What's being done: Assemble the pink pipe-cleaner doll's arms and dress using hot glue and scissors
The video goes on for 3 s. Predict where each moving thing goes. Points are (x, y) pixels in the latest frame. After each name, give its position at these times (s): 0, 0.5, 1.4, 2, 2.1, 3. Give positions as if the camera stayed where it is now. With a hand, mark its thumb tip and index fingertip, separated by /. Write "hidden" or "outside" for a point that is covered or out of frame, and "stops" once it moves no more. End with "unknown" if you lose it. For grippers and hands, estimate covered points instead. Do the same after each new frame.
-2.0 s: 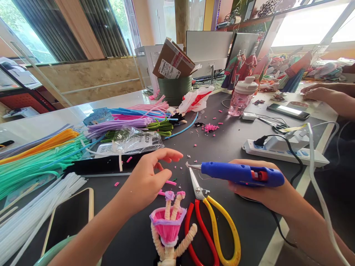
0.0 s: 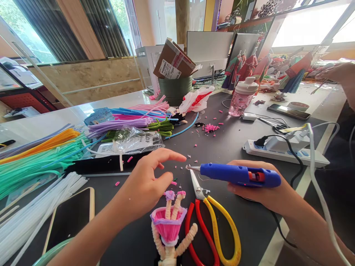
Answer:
left hand: (170, 173)/(187, 164) (172, 176)/(187, 173) (170, 175)/(187, 173) (169, 174)/(185, 171) stops

